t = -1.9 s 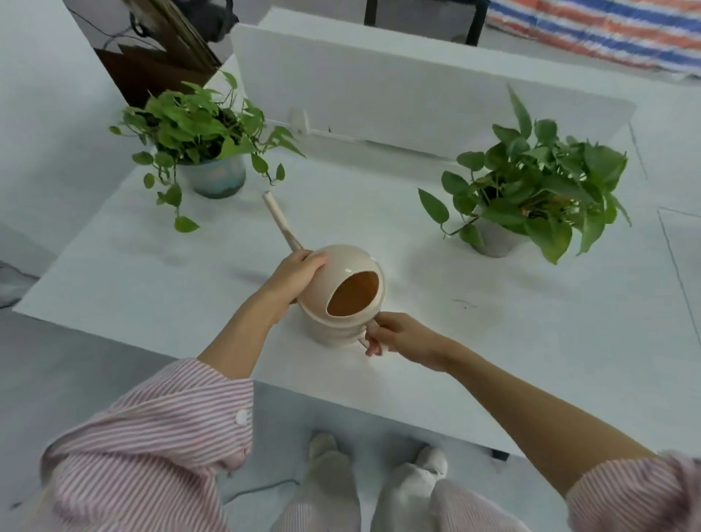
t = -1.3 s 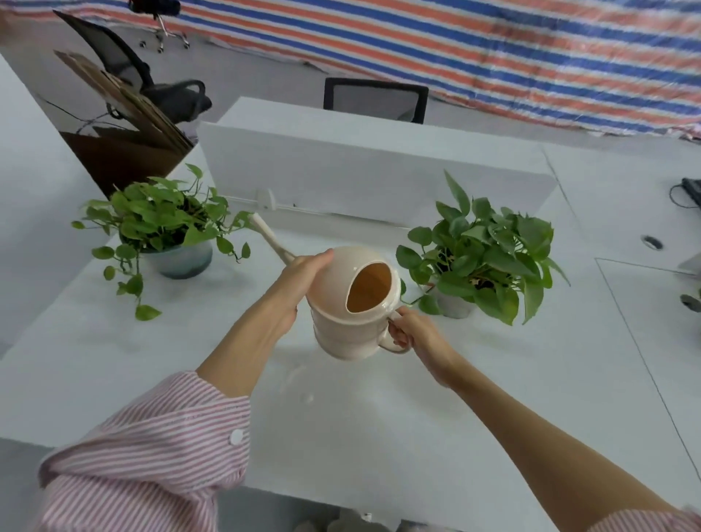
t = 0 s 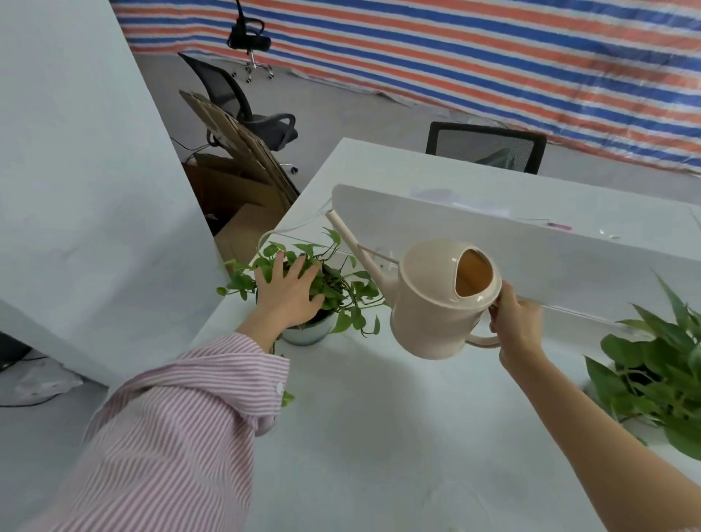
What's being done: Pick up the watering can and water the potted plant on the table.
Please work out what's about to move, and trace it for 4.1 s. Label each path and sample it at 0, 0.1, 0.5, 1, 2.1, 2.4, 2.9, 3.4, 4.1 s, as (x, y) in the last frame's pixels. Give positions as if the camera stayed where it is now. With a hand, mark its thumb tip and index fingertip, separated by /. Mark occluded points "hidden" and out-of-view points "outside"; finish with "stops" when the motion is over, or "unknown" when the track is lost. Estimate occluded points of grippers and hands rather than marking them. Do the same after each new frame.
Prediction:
cream watering can: (440, 299) (434, 297) (434, 300) (439, 296) (459, 304) (461, 301) (451, 302) (439, 305) (433, 304)
left hand: (322, 291)/(318, 260) (321, 292)/(317, 268) (306, 321)/(305, 316) (302, 333)/(308, 314) (309, 317)/(311, 300) (308, 319)/(310, 302) (308, 320)/(310, 304) (302, 340)/(307, 321) (304, 338)/(308, 319)
right hand: (497, 289)/(501, 310) (490, 285)/(495, 306) (486, 272)/(486, 294) (489, 260)/(503, 284) (511, 270)/(521, 295) (515, 273)/(527, 293) (504, 272)/(517, 294) (491, 272)/(502, 294) (483, 269)/(501, 293)

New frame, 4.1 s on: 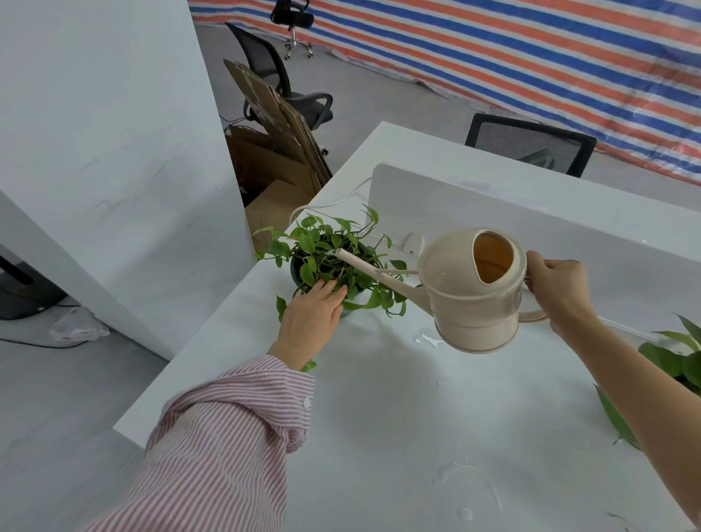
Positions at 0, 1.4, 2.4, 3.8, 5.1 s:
cream watering can: (472, 290) (496, 307) (498, 308) (496, 296) (490, 294)
left hand: (335, 310)/(340, 292) (333, 312)/(334, 283) (325, 279)/(339, 251) (319, 275)/(337, 254) (327, 283)/(334, 268)
right hand: (528, 261)/(546, 285) (552, 278)/(561, 305) (552, 276)/(562, 305) (553, 268)/(565, 293) (549, 268)/(558, 290)

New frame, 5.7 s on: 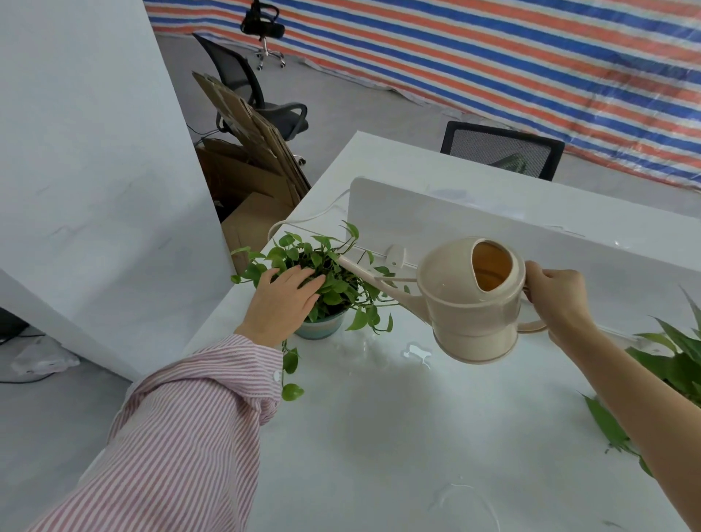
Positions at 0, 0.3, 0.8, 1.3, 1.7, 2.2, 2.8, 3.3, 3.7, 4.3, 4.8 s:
cream watering can: (470, 299) (464, 297) (467, 295) (472, 297) (476, 300) (486, 293) outside outside outside outside outside
left hand: (312, 293)/(316, 280) (309, 309)/(317, 292) (310, 311)/(316, 294) (309, 311)/(315, 294) (308, 312)/(315, 296) (332, 289)/(333, 269) (525, 325)/(523, 303) outside outside outside outside
right hand: (525, 270)/(542, 293) (517, 264)/(532, 289) (522, 262)/(523, 285) (526, 265)/(533, 289) (533, 268)/(543, 292) (548, 280)/(553, 301) outside outside outside outside outside

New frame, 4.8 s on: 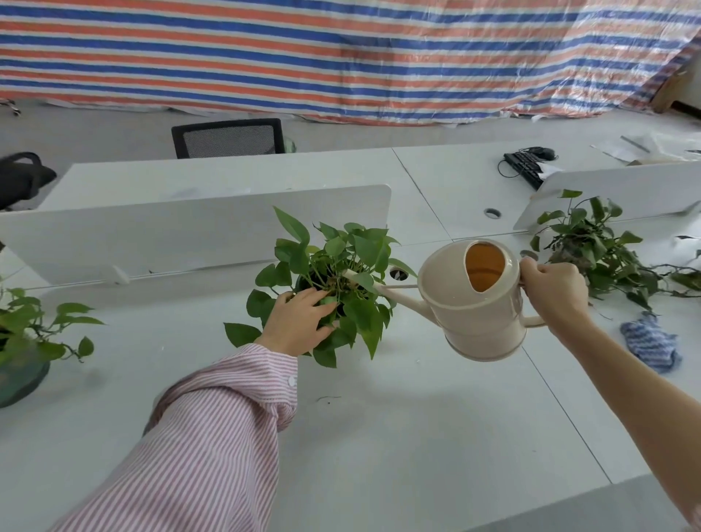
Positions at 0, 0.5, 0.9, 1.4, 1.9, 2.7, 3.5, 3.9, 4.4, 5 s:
right hand: (529, 264)/(538, 291) (528, 260)/(534, 288) (527, 260)/(530, 287) (527, 253)/(529, 279) (528, 254)/(531, 279) (541, 256)/(545, 282) stops

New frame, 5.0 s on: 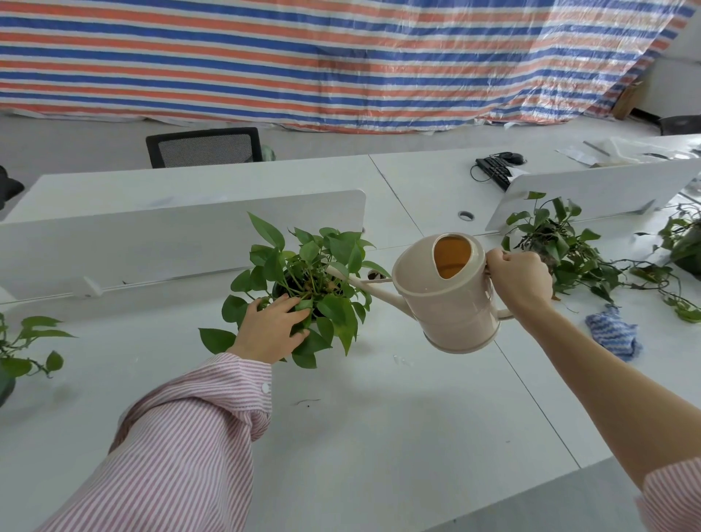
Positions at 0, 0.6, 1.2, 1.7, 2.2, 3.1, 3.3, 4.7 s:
cream watering can: (446, 293) (447, 291) (445, 291) (457, 292) (608, 270) outside outside outside
left hand: (309, 325)/(311, 302) (310, 325)/(312, 302) (309, 326)/(312, 303) (339, 283)/(326, 271) (489, 262)/(475, 251) (580, 238)/(572, 219) (578, 247)/(573, 222) (595, 265)/(587, 253)
right hand: (499, 255)/(502, 280) (501, 253)/(507, 279) (500, 252)/(505, 280) (518, 280)/(521, 295) (684, 269)/(687, 289) outside outside outside

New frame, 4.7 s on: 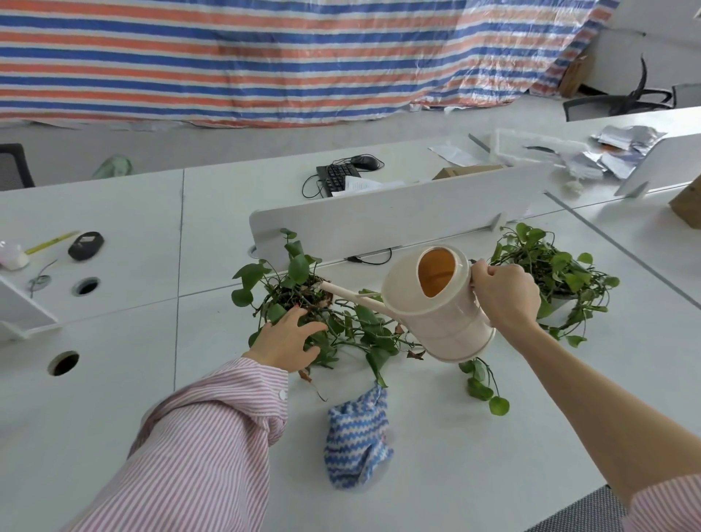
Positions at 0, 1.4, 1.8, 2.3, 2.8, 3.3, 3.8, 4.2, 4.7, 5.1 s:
cream watering can: (438, 304) (486, 306) (653, 310) outside outside outside outside stops
left hand: (319, 345)/(326, 322) (359, 314)/(356, 302) (506, 315)/(506, 292) (585, 294)/(581, 261) (567, 290)/(563, 261) (573, 300)/(555, 279) (574, 300)/(556, 280) (572, 297)/(556, 277) (574, 293)/(558, 271) (572, 291)/(559, 271)
right hand: (484, 262)/(486, 296) (552, 302)/(560, 323) outside outside outside outside outside outside outside outside

